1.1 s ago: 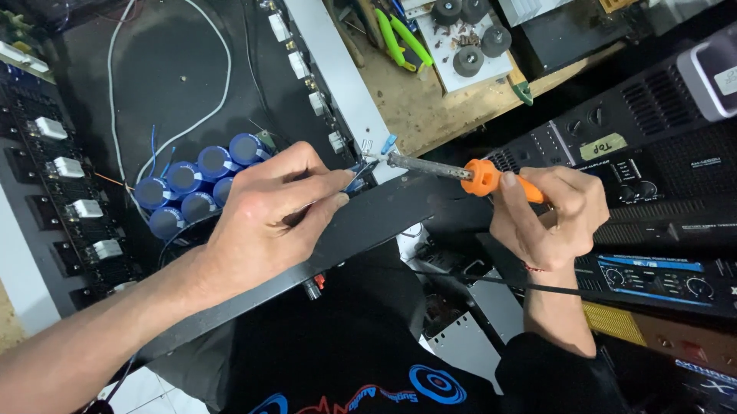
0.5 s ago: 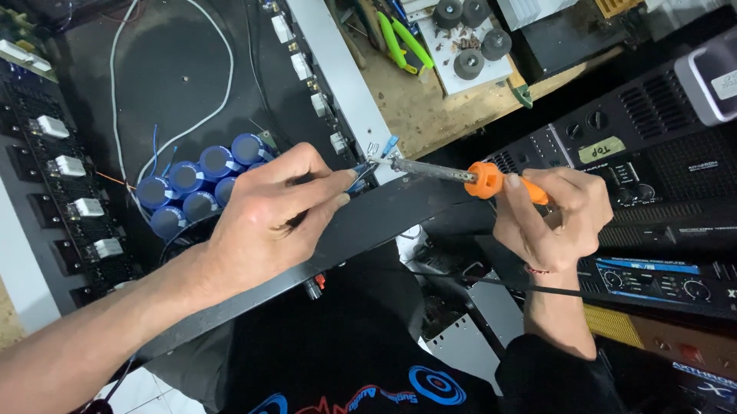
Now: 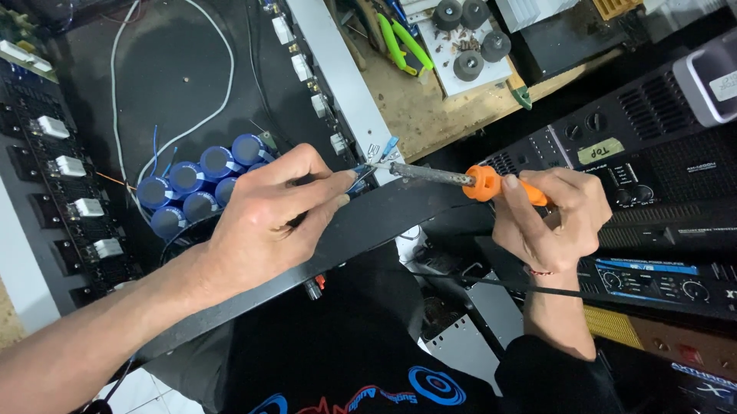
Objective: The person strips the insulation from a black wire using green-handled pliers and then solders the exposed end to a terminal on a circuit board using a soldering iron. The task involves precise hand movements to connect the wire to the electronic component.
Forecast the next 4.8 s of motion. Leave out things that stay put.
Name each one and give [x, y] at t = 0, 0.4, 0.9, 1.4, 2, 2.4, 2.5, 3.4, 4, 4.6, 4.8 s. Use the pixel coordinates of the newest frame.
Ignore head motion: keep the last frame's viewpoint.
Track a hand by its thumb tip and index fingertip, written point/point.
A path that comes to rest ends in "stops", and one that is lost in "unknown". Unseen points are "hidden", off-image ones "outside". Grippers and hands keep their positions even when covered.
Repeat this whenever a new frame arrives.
orange-handled soldering iron: [478, 182] [488, 180] [479, 179] [479, 177] [479, 178] [496, 178] [492, 179] [481, 182] [479, 183] [490, 186] [479, 186]
left hand: [343, 193]/[358, 181] [343, 193]/[358, 181] [342, 194]/[358, 182] [343, 195]/[357, 181] [344, 193]/[356, 182] [344, 193]/[356, 182] [342, 194]/[356, 180] [330, 188]/[345, 182] stops
right hand: [511, 176]/[504, 180] [541, 179]/[516, 179] [517, 171]/[504, 177] [514, 172]/[504, 178] [511, 173]/[504, 178] [541, 179]/[523, 177] [539, 179]/[518, 179] [525, 178]/[506, 182] [511, 186]/[506, 186] [532, 185]/[520, 190] [511, 184]/[507, 189]

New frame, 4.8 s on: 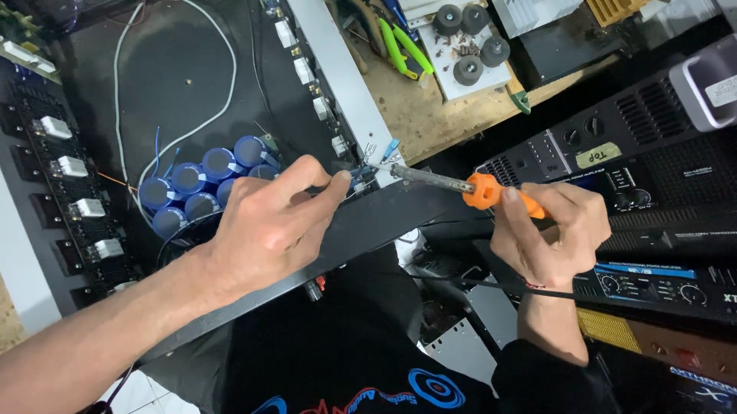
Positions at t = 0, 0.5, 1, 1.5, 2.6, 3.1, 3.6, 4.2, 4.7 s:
left hand: [327, 187]/[341, 183] [321, 191]/[342, 187] [332, 194]/[344, 183] [330, 191]/[341, 185] [313, 186]/[341, 187] stops

